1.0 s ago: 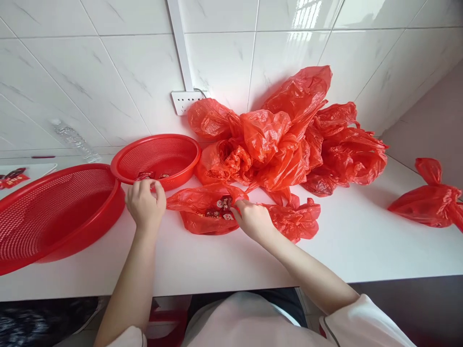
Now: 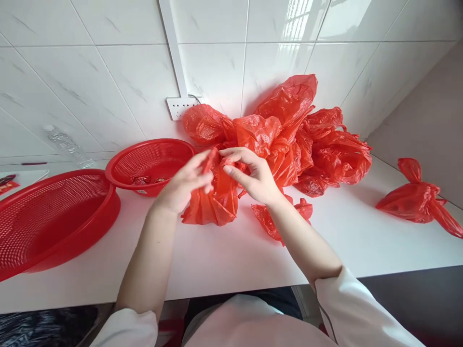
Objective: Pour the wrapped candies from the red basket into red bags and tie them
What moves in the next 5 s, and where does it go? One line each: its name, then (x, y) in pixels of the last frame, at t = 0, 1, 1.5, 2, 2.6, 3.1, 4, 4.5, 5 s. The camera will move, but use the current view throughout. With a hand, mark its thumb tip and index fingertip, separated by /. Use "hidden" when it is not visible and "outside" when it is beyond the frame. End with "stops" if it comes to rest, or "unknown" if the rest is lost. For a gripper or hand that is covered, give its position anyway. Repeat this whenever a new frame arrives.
red plastic bag: (212, 196) (215, 206) (210, 208) (223, 213) (272, 228) (365, 197) (371, 207) stops
red plastic bag: (279, 220) (279, 220) (279, 220) (279, 220) (279, 220) (279, 220) (233, 219) (221, 218) (254, 283)
left hand: (210, 171)/(215, 158) (208, 196)/(220, 197) (204, 198)/(204, 192) (175, 212)/(174, 209) (183, 208)/(187, 208) (203, 215)/(204, 218) (208, 208)/(213, 215) (180, 218)/(211, 214) (181, 244)/(179, 241)
right hand: (227, 167)/(225, 166) (232, 182)/(223, 177) (231, 175)/(226, 178) (254, 181)/(249, 182) (274, 216)/(273, 211) (355, 195)/(356, 184) (261, 184)/(262, 185) (262, 189)/(239, 194) (256, 202)/(256, 228)

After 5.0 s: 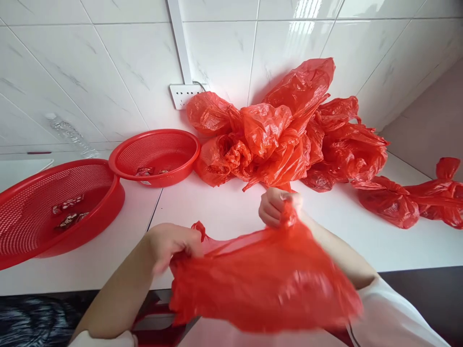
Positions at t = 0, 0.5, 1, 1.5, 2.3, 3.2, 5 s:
red plastic basket: (156, 157) (156, 157) (156, 157) (156, 157) (154, 144) (200, 138) hidden
red plastic bag: (264, 278) (223, 211) (213, 212) (207, 211) (196, 215) (213, 215) (214, 209)
batch of wrapped candies: (150, 172) (150, 172) (150, 172) (150, 172) (157, 168) (210, 172) (217, 215)
left hand: (186, 235)/(184, 232) (203, 235)/(207, 200) (190, 226)/(196, 199) (191, 213)/(198, 200) (162, 191)/(164, 186) (172, 198)/(171, 200) unknown
right hand: (264, 195)/(262, 221) (254, 210)/(262, 212) unknown

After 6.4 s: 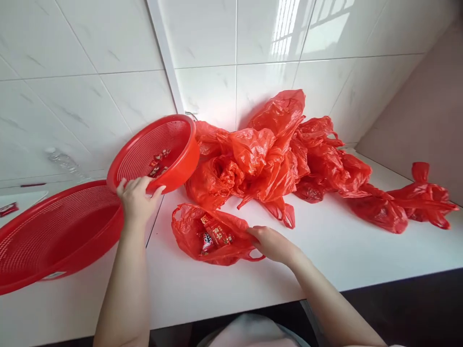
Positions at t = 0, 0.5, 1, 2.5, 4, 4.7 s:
red plastic basket: (155, 156) (152, 178) (150, 186) stops
red plastic bag: (213, 236) (225, 235) (225, 235) (230, 224) (243, 224) (238, 228)
batch of wrapped candies: (159, 162) (156, 183) (148, 194) stops
left hand: (163, 186)/(155, 184) (168, 202)/(164, 198) (187, 210)/(182, 199) (229, 186)/(233, 196) (218, 217)/(219, 211) (230, 238)/(230, 210)
right hand: (256, 239)/(253, 244) (270, 232)/(264, 217) (289, 224)/(284, 216) (240, 196)/(242, 195) (260, 189)/(260, 182) (233, 239)/(228, 217)

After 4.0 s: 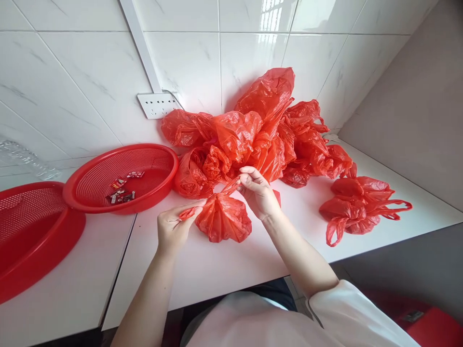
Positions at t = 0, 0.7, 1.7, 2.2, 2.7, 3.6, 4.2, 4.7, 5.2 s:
red plastic bag: (224, 217) (221, 219) (357, 186) (403, 186) stops
red plastic bag: (338, 162) (338, 162) (338, 162) (338, 162) (335, 165) (346, 152) (181, 209) (198, 238) (189, 223)
crumpled red plastic bag: (296, 175) (296, 175) (296, 175) (296, 175) (310, 194) (315, 185) (321, 174) stops
left hand: (200, 209)/(201, 202) (215, 229)/(215, 201) (211, 218)/(214, 217) (211, 218)/(215, 218) (212, 220)/(215, 219) (213, 218)/(217, 217) (166, 215)/(180, 201) (197, 250)/(205, 223) (156, 219)/(145, 193)
right hand: (244, 178)/(244, 171) (219, 229)/(213, 208) (341, 197)/(359, 187) (305, 174)/(313, 163) (321, 197)/(348, 186) (350, 160)/(342, 164) (243, 184)/(236, 189) (223, 234)/(212, 225) (208, 244)/(208, 244)

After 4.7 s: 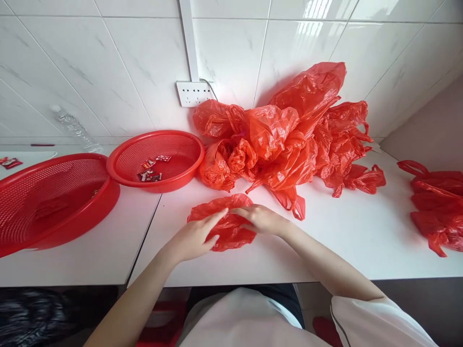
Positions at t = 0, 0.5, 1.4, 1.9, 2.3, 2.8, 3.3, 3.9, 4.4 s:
red plastic basket: (156, 161) (156, 161) (156, 161) (156, 161) (153, 148) (149, 132) (215, 138) (209, 139) (204, 131)
red plastic bag: (224, 222) (218, 206) (235, 222) (218, 215) (204, 218) (204, 218) (210, 223) (208, 216) (206, 218)
batch of wrapped candies: (152, 170) (152, 170) (152, 170) (152, 170) (147, 159) (140, 146) (222, 178) (226, 172) (209, 217)
left hand: (217, 235)/(227, 211) (187, 196)/(179, 172) (218, 220)/(219, 212) (215, 220)/(208, 213) unknown
right hand: (242, 225)/(232, 214) (226, 231)/(226, 231) (259, 194)/(275, 204) (246, 225)/(238, 214) (230, 212)/(225, 212) (218, 186)/(214, 176) (252, 171)/(254, 165) (261, 178)/(264, 178) (262, 175)/(263, 167)

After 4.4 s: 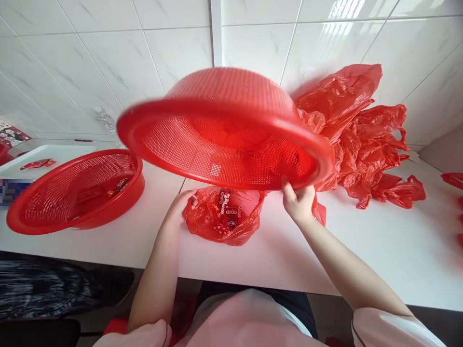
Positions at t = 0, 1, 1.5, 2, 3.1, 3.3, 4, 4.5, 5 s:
red plastic basket: (78, 190) (118, 218) (164, 235) (181, 221) (195, 193) stops
red plastic basket: (226, 130) (165, 110) (131, 150) (117, 170) stops
red plastic bag: (223, 214) (224, 216) (224, 216) (224, 216) (298, 205) (310, 201) (306, 213) (306, 221) (292, 213)
batch of wrapped candies: (226, 214) (226, 214) (226, 214) (226, 214) (272, 201) hidden hidden hidden hidden
left hand: (198, 190)/(195, 199) (144, 256)/(142, 261) (149, 295)/(180, 278) (171, 275)/(193, 265) (271, 189)/(272, 183) (303, 179)/(300, 152) (334, 175)/(337, 185) (315, 196)/(327, 196) (273, 207)/(262, 219)
right hand: (283, 176)/(283, 168) (215, 141)/(210, 142) (137, 142)/(140, 138) (151, 153)/(156, 154) (362, 188)/(367, 185) (362, 178)/(367, 173) (354, 201)/(363, 195) (326, 186)/(306, 178) (346, 198)/(342, 195)

